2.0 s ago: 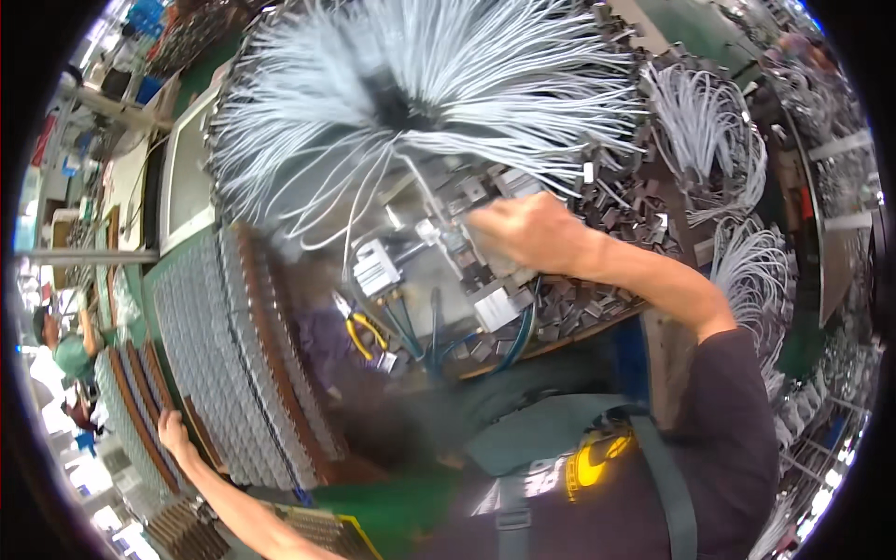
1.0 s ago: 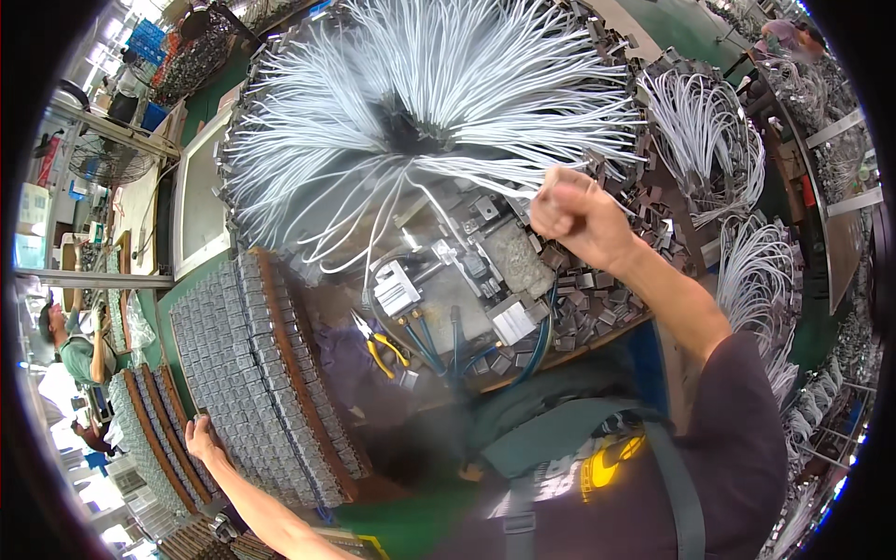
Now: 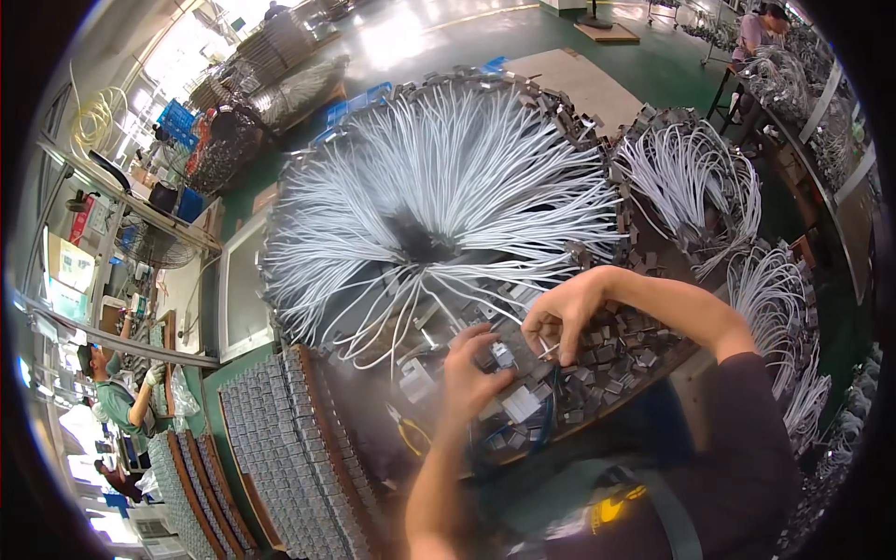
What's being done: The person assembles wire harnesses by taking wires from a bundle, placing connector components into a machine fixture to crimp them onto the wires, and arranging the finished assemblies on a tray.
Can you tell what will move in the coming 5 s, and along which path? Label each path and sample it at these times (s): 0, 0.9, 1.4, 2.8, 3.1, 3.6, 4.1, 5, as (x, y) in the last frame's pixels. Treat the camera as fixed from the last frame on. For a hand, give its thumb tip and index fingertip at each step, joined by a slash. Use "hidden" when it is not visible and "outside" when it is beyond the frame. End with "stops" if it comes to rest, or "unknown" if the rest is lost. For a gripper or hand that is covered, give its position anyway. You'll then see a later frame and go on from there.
white cable with metal end: (476, 298) (465, 301) (464, 305) (471, 300) (463, 300) (462, 289) (449, 292) (462, 306)
small gray connector block: (501, 356) (469, 390) (472, 396) (483, 394) (482, 379) (481, 352) stops
left hand: (507, 372)/(494, 337) (490, 409)/(471, 370) (485, 410)/(473, 373) (482, 393)/(473, 382) (474, 375)/(466, 370) (484, 362)/(446, 348) (484, 362)/(445, 340) (477, 357)/(442, 337)
right hand: (566, 371)/(544, 357) (492, 392)/(481, 370) (499, 390)/(487, 370) (479, 371)/(483, 364) (483, 398)/(483, 357) (499, 359)/(490, 330) (501, 366)/(488, 338) (529, 374)/(507, 337)

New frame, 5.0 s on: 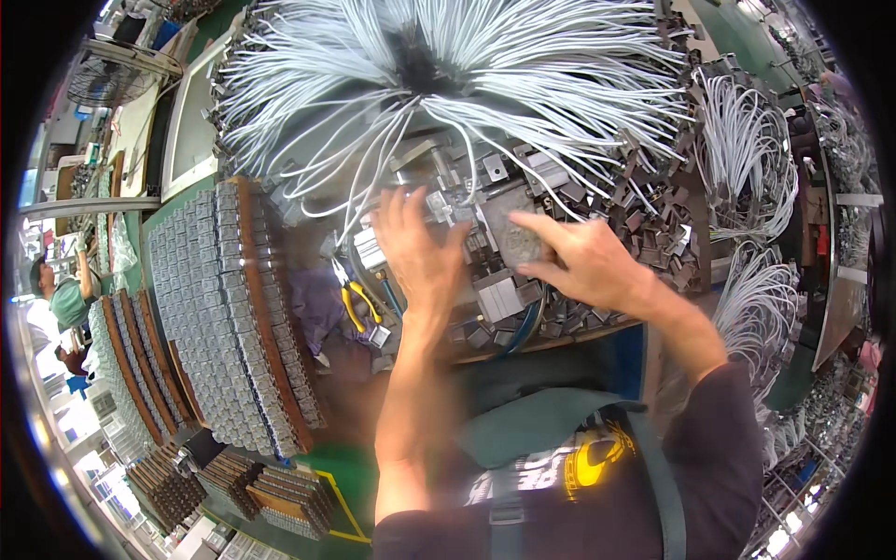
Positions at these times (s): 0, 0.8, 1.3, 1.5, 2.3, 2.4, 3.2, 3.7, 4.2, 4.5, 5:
white cable with metal end: hidden hidden hidden hidden hidden hidden (514, 173) (481, 187) (508, 169) (477, 167) (491, 140)
small gray connector block: hidden hidden hidden hidden hidden hidden hidden hidden hidden (144, 334) (513, 232)
right hand: (524, 272)/(512, 217) (556, 346)/(558, 319) (561, 355)/(563, 330) (567, 340)/(569, 315) (560, 339)/(561, 318) (565, 339)/(566, 316) (571, 263)/(559, 227) (554, 292)/(532, 269) (593, 281)/(564, 250) (543, 296)/(523, 270) (586, 287)/(562, 257)

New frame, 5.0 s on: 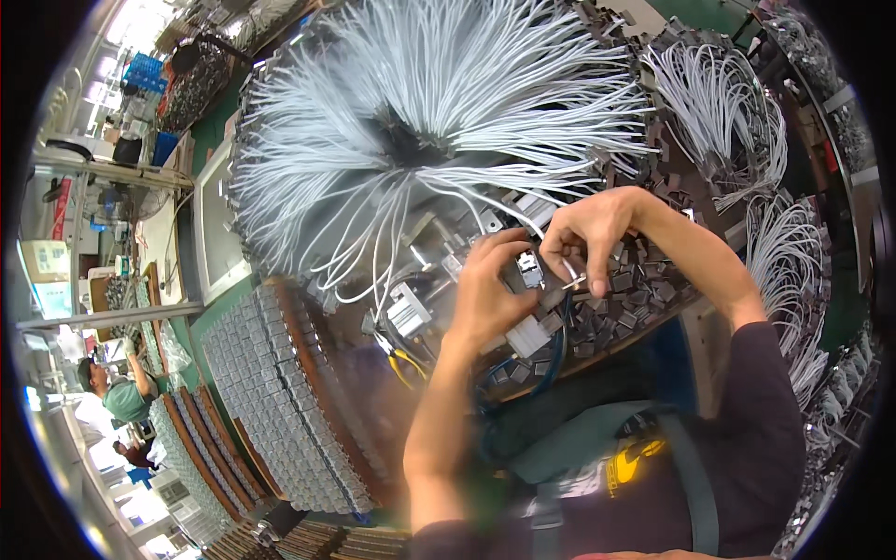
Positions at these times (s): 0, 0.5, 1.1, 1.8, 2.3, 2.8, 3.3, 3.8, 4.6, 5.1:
white cable with metal end: (483, 199) (478, 215) (475, 223) (464, 216) (465, 214) (455, 201) (450, 217) stops
small gray connector block: (529, 270) (505, 323) (502, 337) (494, 333) (490, 301) (486, 269) stops
white cable with metal end: hidden hidden hidden hidden hidden hidden hidden (494, 178) (487, 219) (499, 199)
left hand: (528, 292)/(521, 246) (513, 341)/(497, 302) (523, 360)/(506, 315) (508, 348)/(481, 316) (490, 298)/(475, 290) (488, 278)/(448, 250) (474, 270)/(432, 239) (481, 313)/(445, 294) (246, 421)/(233, 416) (244, 406)/(244, 402)
right hand: (599, 304)/(574, 283) (537, 335)/(526, 304) (529, 338)/(515, 313) (501, 314)/(501, 307) (500, 328)/(503, 284) (504, 284)/(497, 253) (526, 216)/(516, 183) (539, 179)/(560, 169) (570, 276)/(544, 238) (605, 198)/(587, 207)

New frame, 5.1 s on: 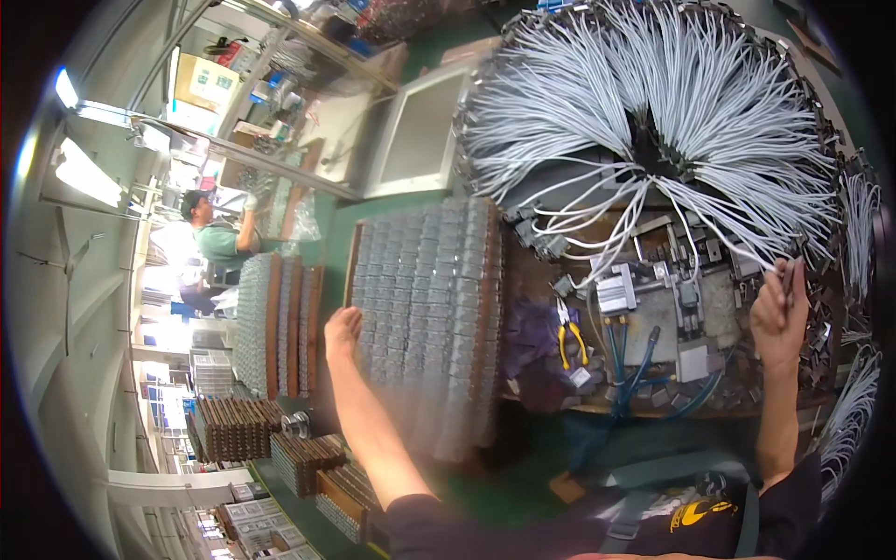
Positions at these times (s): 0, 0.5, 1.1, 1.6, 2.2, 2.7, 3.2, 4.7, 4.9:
white cable with metal end: (721, 230) (702, 247) (724, 234) (730, 229) (709, 233) (709, 242) (707, 236) (704, 211) (690, 208)
small gray connector block: hidden (348, 306) (524, 232) (699, 277) (664, 335) (671, 343) (669, 336) (693, 292) (685, 290)
left hand: (350, 307)/(349, 304) (355, 306)/(346, 301) (532, 259)/(512, 211) (693, 302)/(695, 256) (664, 359)/(671, 315) (674, 367)/(675, 323) (674, 363)/(678, 319) (670, 310)/(649, 288) (644, 325)/(624, 295)
right hand: (793, 268)/(782, 268) (712, 352)/(714, 330) (770, 323)/(757, 295) (746, 330)/(728, 306) (696, 348)/(691, 321) (693, 348)/(688, 324) (687, 347)/(686, 324) (693, 313)/(696, 273) (689, 308)/(692, 271)

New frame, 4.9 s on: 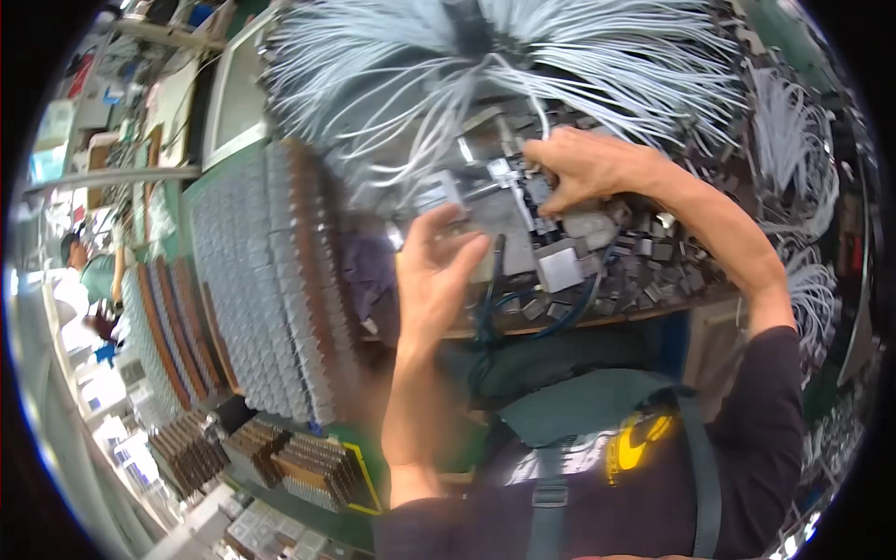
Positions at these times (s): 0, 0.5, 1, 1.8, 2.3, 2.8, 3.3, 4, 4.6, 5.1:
white cable with metal end: (532, 95) (527, 104) (542, 114) (542, 114) (542, 114) (542, 114) (542, 114) (542, 114) hidden hidden
white cable with metal end: hidden hidden (591, 106) (568, 119) (581, 145) (582, 140) (579, 137) (569, 125) (544, 109) (549, 128)
small gray connector block: hidden hidden hidden (162, 247) (480, 195) (536, 230) (541, 237) (574, 178) (523, 238) (535, 249)
left hand: (487, 239)/(460, 207) (192, 272)/(183, 261) (208, 270)/(210, 265) (167, 251)/(158, 237) (486, 233)/(463, 149) (545, 263)/(530, 193) (547, 266)/(537, 204) (573, 205)/(572, 153) (527, 262)/(524, 211) (550, 278)/(544, 220)
right hand: (550, 210)/(549, 167) (557, 186)/(556, 143) (648, 167)/(657, 152) (632, 186)/(616, 166) (637, 245)/(632, 221) (653, 224)/(651, 218) (654, 234)/(650, 225) (656, 233)/(644, 213) (563, 240)/(555, 189) (568, 261)/(543, 211)

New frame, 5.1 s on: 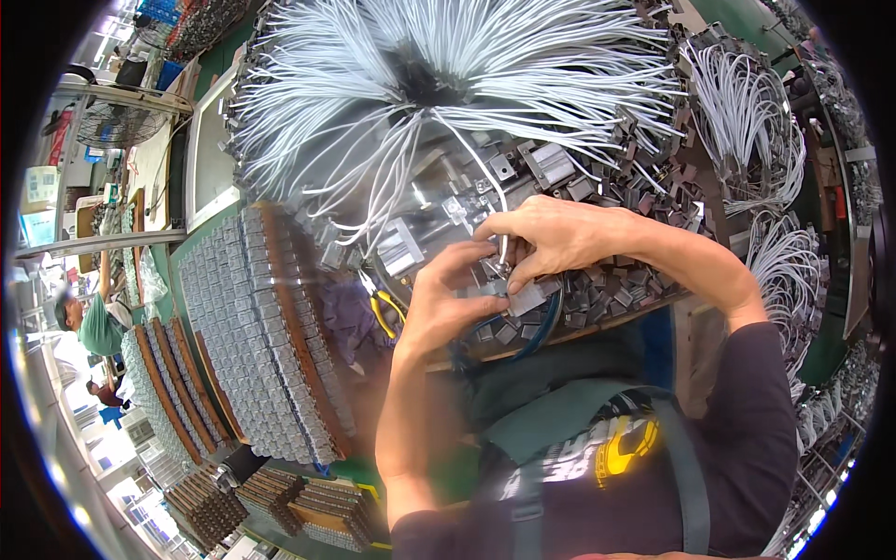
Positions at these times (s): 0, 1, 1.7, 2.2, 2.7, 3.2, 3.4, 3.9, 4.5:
white cable with metal end: (480, 164) (471, 170) (452, 155) (468, 156) (465, 137) (466, 131) (458, 127) (452, 141) (452, 141)
small gray connector block: (489, 280) (476, 296) (463, 297) (475, 272) (477, 226) (484, 220) (482, 218) stops
left hand: (506, 305)/(494, 250) (491, 322)/(481, 266) (481, 311)/(461, 280) (480, 275)/(464, 260) (486, 235)/(445, 218) (488, 227)/(444, 195) (478, 225)/(436, 191) (475, 222)/(441, 192) (496, 269)/(468, 250)
right hand: (517, 287)/(489, 243) (509, 293)/(483, 262) (471, 275)/(473, 265) (484, 288)/(492, 250) (497, 254)/(489, 212) (506, 235)/(503, 202) (494, 234)/(490, 204) (560, 150)/(566, 138) (562, 152)/(564, 143)

